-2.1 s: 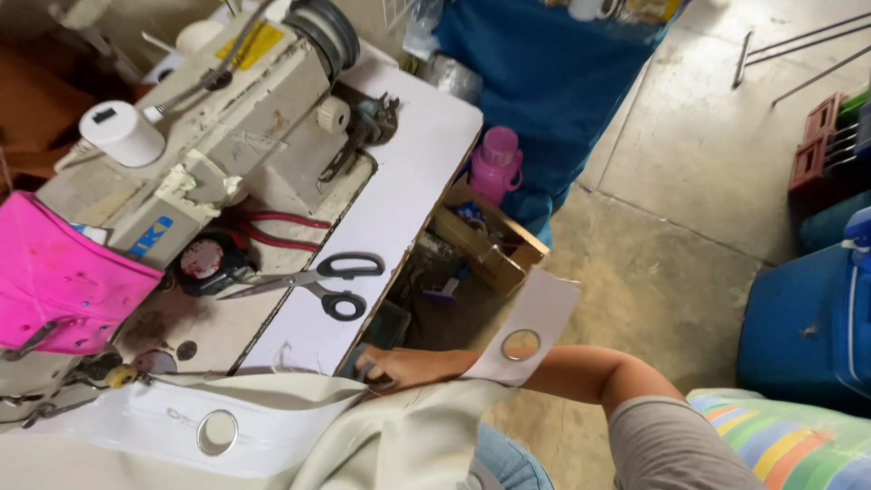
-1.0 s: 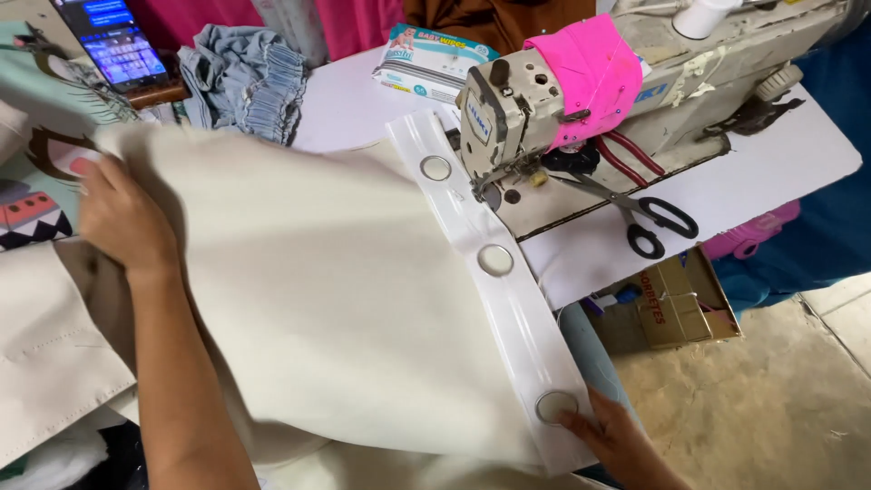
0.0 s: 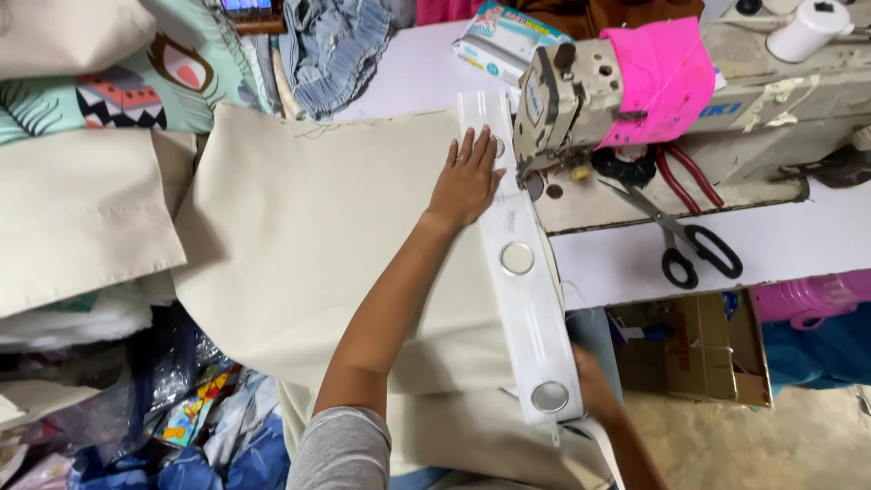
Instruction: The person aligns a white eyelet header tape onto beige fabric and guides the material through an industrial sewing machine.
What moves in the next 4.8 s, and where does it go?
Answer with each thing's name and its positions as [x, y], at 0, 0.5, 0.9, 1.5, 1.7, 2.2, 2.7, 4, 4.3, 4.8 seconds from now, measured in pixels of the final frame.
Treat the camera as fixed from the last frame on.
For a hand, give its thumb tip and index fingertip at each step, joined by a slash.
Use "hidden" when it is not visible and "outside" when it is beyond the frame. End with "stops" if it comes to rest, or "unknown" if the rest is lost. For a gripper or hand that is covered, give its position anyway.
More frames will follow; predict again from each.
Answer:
beige curtain fabric: [333, 252] [380, 241] [360, 240] [364, 235] [379, 230] [365, 223] [356, 226] [359, 237] [359, 230] [358, 230]
left hand: [504, 171]/[494, 137] [340, 163]/[317, 141] [412, 258]/[446, 212] [519, 290]/[527, 240] [521, 300]/[541, 267] [513, 292]/[539, 274] [516, 284]/[534, 266] [516, 286]/[535, 264] [513, 277]/[534, 257] [511, 274]/[533, 253]
right hand: [539, 381]/[540, 351] [560, 356]/[559, 360] [559, 361]/[565, 323] [573, 386]/[550, 328] [571, 392]/[544, 329] [545, 403]/[546, 403] [552, 399]/[553, 397] [558, 388]/[565, 391] [548, 374]/[556, 387] [542, 368]/[553, 380]

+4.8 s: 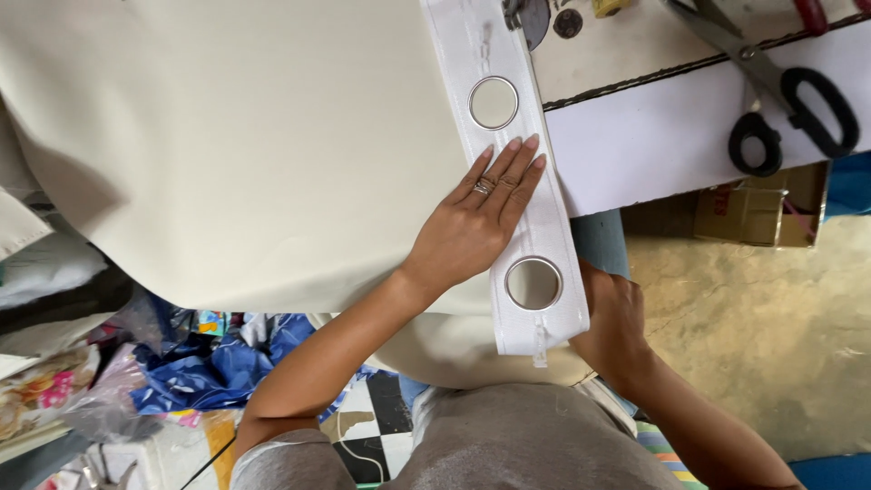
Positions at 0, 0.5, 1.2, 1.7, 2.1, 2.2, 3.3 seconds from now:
beige curtain fabric: [272, 150] [269, 165] [272, 176] [279, 197] [281, 200] [315, 195] [298, 237]
white eyelet header tape: [510, 163] [509, 158] [506, 148] [528, 137] [565, 88] [575, 101] [569, 229]
left hand: [510, 194]/[545, 157] [511, 192]/[539, 154] [508, 191]/[533, 154] [496, 219]/[521, 148] outside outside [440, 244]/[482, 231]
right hand: [556, 294]/[570, 305] [559, 288]/[578, 297] [574, 256]/[594, 280] [595, 263]/[612, 201] [644, 284]/[645, 238] [645, 290]/[652, 241] [635, 305]/[646, 270]

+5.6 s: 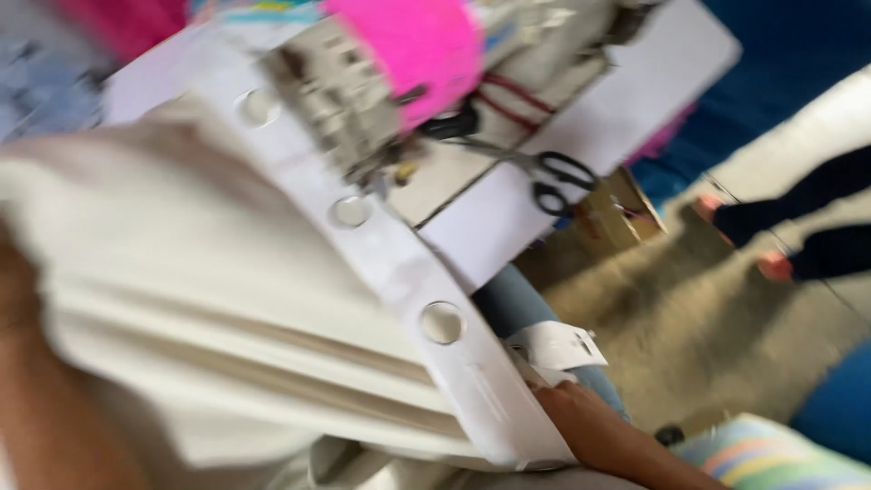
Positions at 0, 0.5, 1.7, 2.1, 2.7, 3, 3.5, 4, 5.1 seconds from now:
beige curtain fabric: [231, 299] [237, 356] [152, 324] [201, 275] [144, 330] [129, 345] [146, 360] [142, 358] [115, 365]
white eyelet header tape: [401, 272] [387, 257] [331, 252] [364, 237] [323, 250] [315, 257] [309, 256] [311, 256] [339, 286]
right hand: [547, 412]/[537, 407] [478, 329]/[458, 291] [453, 340]/[450, 332] [448, 343]/[449, 336] [455, 353]/[454, 342] [444, 362]/[454, 348] [444, 357]/[453, 341] [448, 354]/[459, 342] [449, 336]/[449, 319]

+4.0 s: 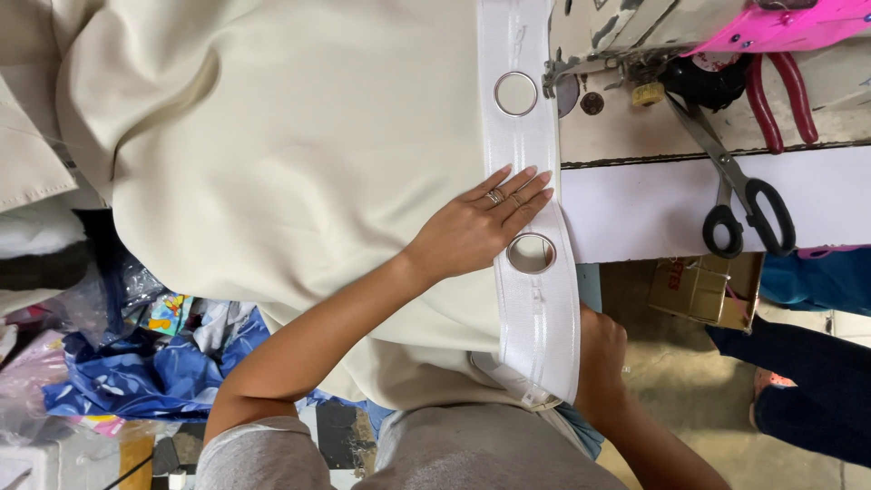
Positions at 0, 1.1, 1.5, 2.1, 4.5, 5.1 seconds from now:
beige curtain fabric: [313, 163] [298, 158] [308, 173] [339, 222] [266, 240] [263, 263]
white eyelet header tape: [521, 177] [533, 227] [536, 238] [557, 217] [442, 273] [460, 256]
left hand: [515, 214]/[548, 194] [535, 217]/[563, 189] [535, 222]/[568, 194] [256, 251]/[201, 213] [215, 313]/[164, 278] [169, 336]/[124, 341]
right hand: [549, 336]/[567, 334] [552, 317]/[562, 303] [557, 309]/[564, 294] [607, 354]/[614, 333] [473, 456]/[481, 460] [494, 435]/[504, 438]

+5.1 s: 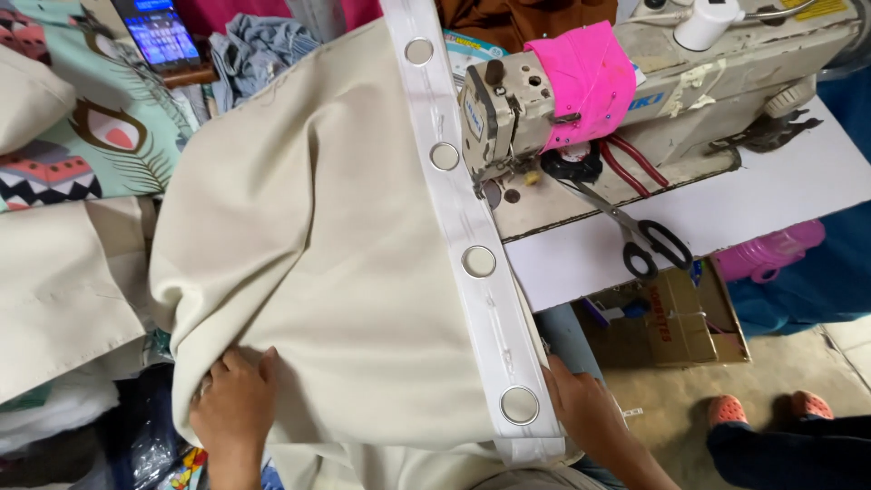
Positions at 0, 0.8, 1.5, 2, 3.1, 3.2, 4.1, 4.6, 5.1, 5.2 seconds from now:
beige curtain fabric: [340, 272] [303, 273] [353, 279] [320, 285] [315, 284] [311, 275] [311, 261] [323, 263] [338, 257] [337, 257]
white eyelet header tape: [474, 245] [464, 245] [493, 270] [444, 303] [460, 263] [460, 259] [456, 254] [464, 263] [476, 267] [477, 268]
left hand: [269, 353]/[233, 367] [431, 178]/[417, 150] [500, 317]/[546, 309] [516, 344]/[524, 305] [450, 306]/[482, 292] [450, 323]/[484, 296] [452, 308]/[484, 276] [465, 304]/[493, 275] [473, 303]/[498, 269] [473, 302]/[497, 269]
right hand: [543, 378]/[553, 383] [510, 172]/[512, 171] [625, 236]/[628, 218] [508, 310]/[515, 305] [533, 390]/[534, 377] [528, 386]/[531, 377] [517, 392]/[525, 381] [519, 388]/[521, 376] [518, 373]/[518, 367] [517, 371]/[519, 366]

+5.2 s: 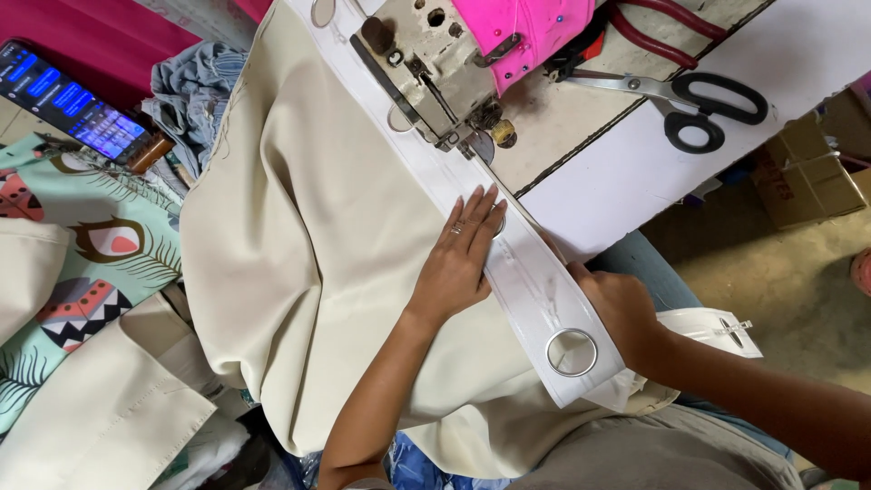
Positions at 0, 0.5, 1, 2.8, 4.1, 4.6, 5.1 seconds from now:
beige curtain fabric: [338, 252] [331, 251] [324, 260] [312, 315] [318, 335] [324, 291] [373, 270]
white eyelet header tape: [483, 211] [493, 225] [508, 240] [487, 214] [515, 188] [486, 156] [458, 146]
left hand: [492, 249]/[506, 203] [487, 244]/[505, 197] [483, 244]/[503, 195] [313, 128]/[277, 106] [237, 352]/[224, 343] outside/[272, 3] outside
right hand: [576, 296]/[577, 290] [573, 290]/[580, 280] [573, 283]/[578, 271] [607, 382]/[612, 357] [652, 328]/[638, 261] unknown

